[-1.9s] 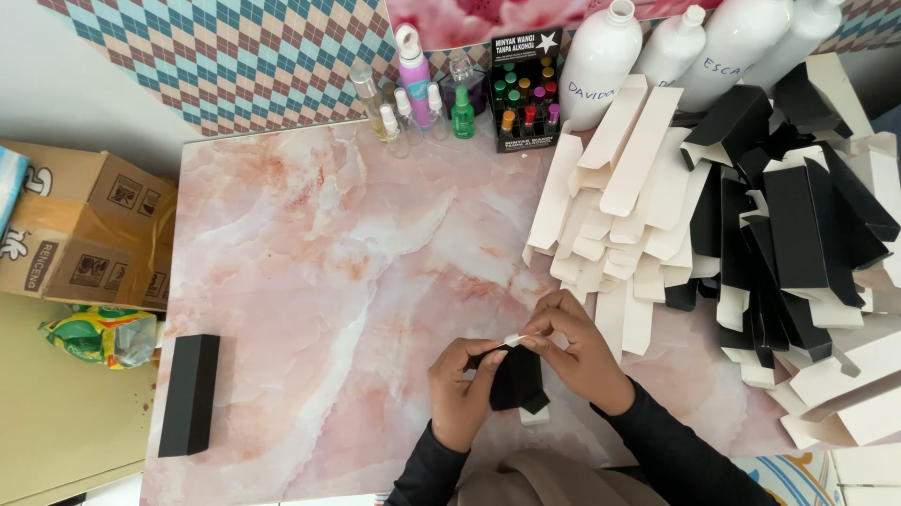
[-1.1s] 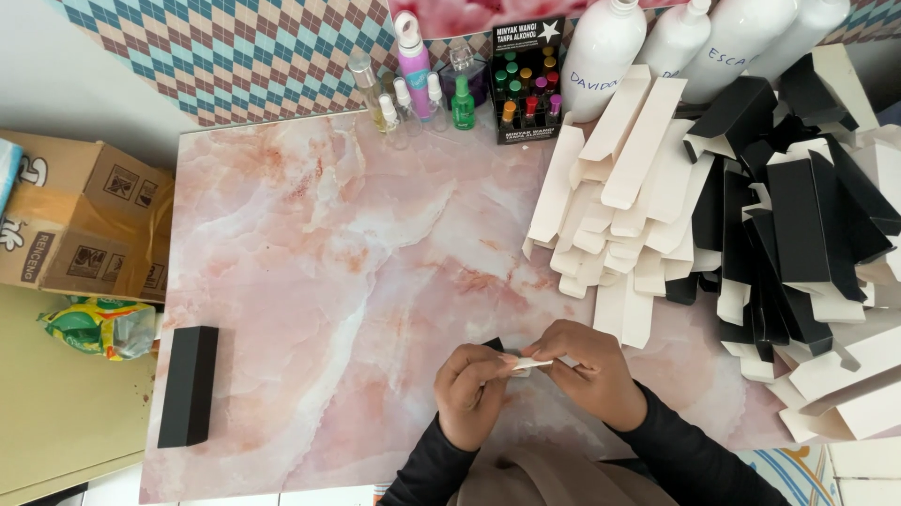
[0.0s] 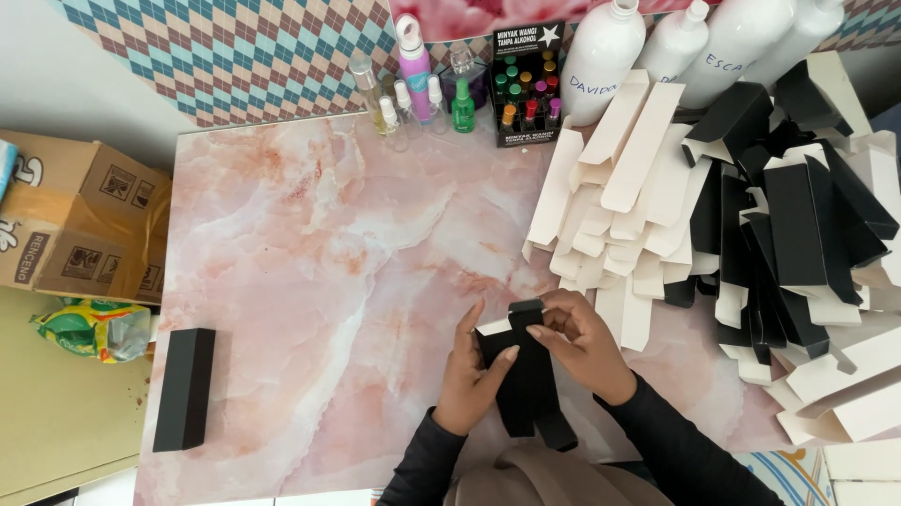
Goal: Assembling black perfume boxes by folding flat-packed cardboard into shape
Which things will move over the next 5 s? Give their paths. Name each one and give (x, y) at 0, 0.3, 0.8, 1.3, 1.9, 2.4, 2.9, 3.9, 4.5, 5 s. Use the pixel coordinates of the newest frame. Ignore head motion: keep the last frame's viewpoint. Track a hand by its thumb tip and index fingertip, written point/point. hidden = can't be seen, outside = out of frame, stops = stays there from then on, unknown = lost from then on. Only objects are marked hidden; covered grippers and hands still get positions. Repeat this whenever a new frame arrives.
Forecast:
black cardboard perfume box: (522, 372) (520, 377) (523, 383) (520, 379) (519, 383) (518, 377) (521, 381) (510, 344) (523, 355) (520, 329)
left hand: (512, 353)/(484, 302) (501, 351)/(486, 321) (506, 366)/(491, 337) (502, 344)/(500, 330) (501, 343)/(497, 336) (492, 347)/(503, 337) (505, 347)/(510, 335) (466, 329)/(465, 314) (533, 375)/(493, 319) (507, 354)/(497, 315)
right hand: (532, 327)/(534, 311) (524, 367)/(520, 327) (526, 348)/(526, 351) (522, 350)/(534, 360) (524, 344)/(528, 316) (521, 333)/(526, 336) (525, 338)/(513, 331) (538, 340)/(543, 297) (522, 376)/(508, 327) (527, 352)/(536, 296)

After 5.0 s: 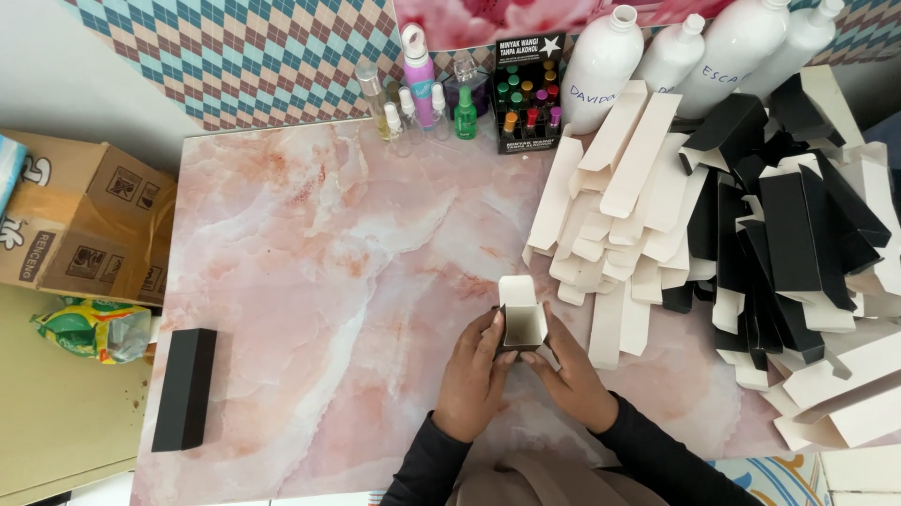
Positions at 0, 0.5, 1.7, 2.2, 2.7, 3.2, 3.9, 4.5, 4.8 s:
black cardboard perfume box: (521, 330) (520, 337) (517, 337) (476, 316) (511, 312) (504, 339) (518, 353) stops
left hand: (508, 354)/(498, 316) (510, 362)/(514, 333) (505, 358)/(512, 349) (450, 341)/(417, 336) (483, 351)/(474, 333) (494, 367)/(484, 329) (510, 374)/(500, 346) (507, 371)/(512, 366) (506, 370)/(510, 365)
right hand: (527, 353)/(537, 298) (534, 364)/(528, 338) (539, 362)/(544, 343) (520, 395)/(500, 386) (521, 340)/(549, 292) (518, 364)/(518, 316) (534, 378)/(548, 356) (536, 376)/(525, 363) (533, 374)/(524, 366)

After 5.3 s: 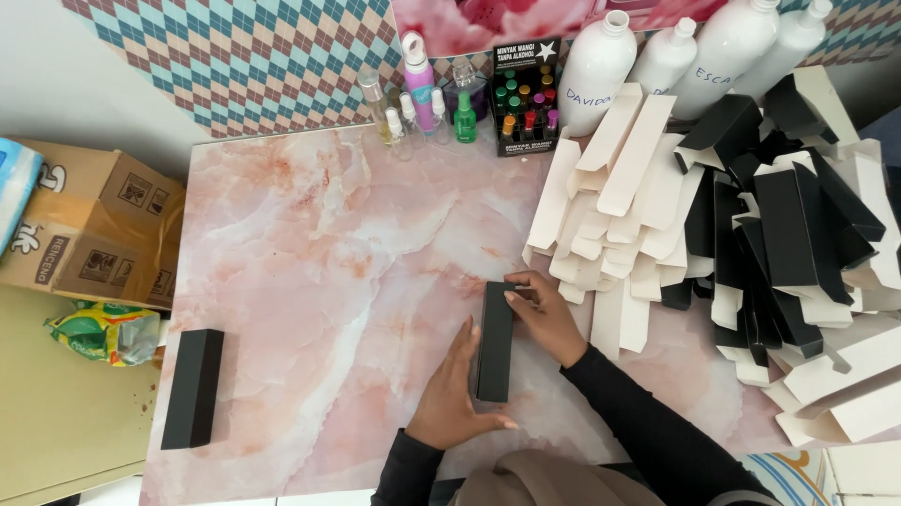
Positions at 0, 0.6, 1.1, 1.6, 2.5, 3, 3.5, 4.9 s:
black cardboard perfume box: (496, 342) (501, 345) (503, 347) (511, 350) (509, 351) (508, 349) (512, 345) (263, 391)
left hand: (516, 425)/(476, 327) (515, 411)/(485, 342) (523, 413)/(486, 336) (522, 416)/(494, 340) (519, 413)/(493, 344) (517, 413)/(505, 347) (517, 408)/(495, 345) (265, 452)/(272, 434)
right hand: (508, 293)/(503, 285) (490, 338)/(504, 267) (498, 284)/(506, 275) (492, 372)/(489, 284) (494, 376)/(488, 292) (513, 274)/(519, 274) (494, 343)/(501, 284) (302, 365)/(271, 349)

